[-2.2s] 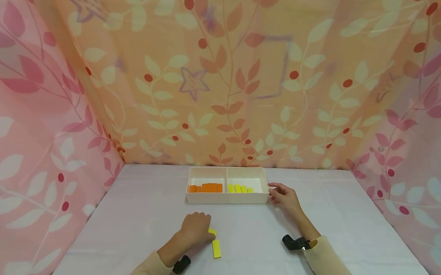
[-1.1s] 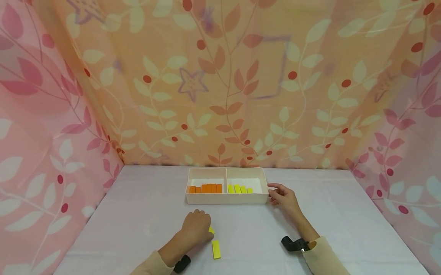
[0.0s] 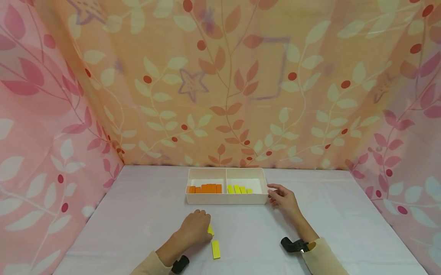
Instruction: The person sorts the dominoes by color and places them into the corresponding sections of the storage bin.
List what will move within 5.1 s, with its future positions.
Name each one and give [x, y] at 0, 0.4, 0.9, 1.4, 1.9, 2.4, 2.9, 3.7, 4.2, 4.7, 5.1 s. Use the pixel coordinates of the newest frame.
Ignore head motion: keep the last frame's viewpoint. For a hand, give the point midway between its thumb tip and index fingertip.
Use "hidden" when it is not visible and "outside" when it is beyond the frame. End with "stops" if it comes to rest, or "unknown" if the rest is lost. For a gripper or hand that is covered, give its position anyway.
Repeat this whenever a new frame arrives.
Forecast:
yellow domino: [210, 230] [210, 229] [211, 227] [215, 223] [218, 218] [220, 211] [227, 204] [235, 189] [240, 183] [242, 178] [246, 181]
left hand: [208, 233] [209, 233] [211, 231] [215, 226] [219, 221] [221, 214] [228, 207] [237, 191] [241, 185] [243, 180] [248, 182]

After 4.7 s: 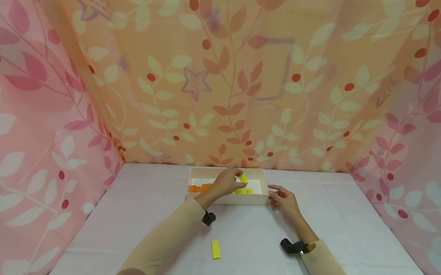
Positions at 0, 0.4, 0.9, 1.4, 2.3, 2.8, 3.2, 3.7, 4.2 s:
yellow domino: [243, 179] [247, 181] [251, 183] [255, 188] [256, 192] stops
left hand: [244, 181] [249, 183] [252, 185] [255, 190] [252, 184] [247, 191] [244, 200] [234, 216] [224, 229]

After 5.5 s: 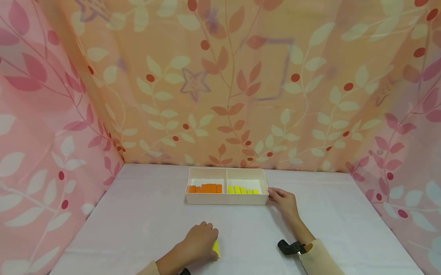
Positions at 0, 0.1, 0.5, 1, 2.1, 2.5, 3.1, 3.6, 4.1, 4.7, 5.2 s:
yellow domino: [216, 248] [216, 248] [217, 249] [216, 249] [217, 249] [218, 248] [223, 243] [227, 230] [230, 217] [231, 203] [236, 198]
left hand: [215, 252] [215, 252] [215, 252] [215, 253] [217, 253] [218, 252] [224, 248] [229, 236] [231, 220] [232, 206] [238, 201]

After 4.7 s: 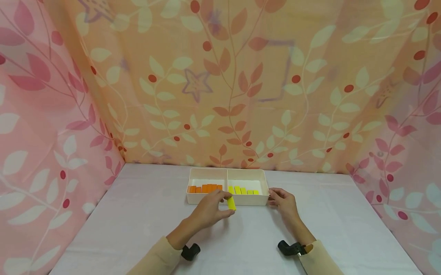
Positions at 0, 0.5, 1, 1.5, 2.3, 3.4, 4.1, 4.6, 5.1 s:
yellow domino: [232, 203] [237, 198] [241, 194] [246, 189] [246, 183] [251, 184] [258, 187] [263, 191] [261, 193]
left hand: [233, 206] [238, 201] [242, 196] [248, 191] [247, 185] [252, 186] [259, 190] [261, 191] [258, 184]

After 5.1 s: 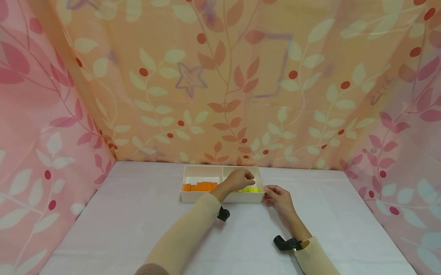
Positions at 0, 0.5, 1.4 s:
left hand: [254, 182] [249, 182] [240, 187]

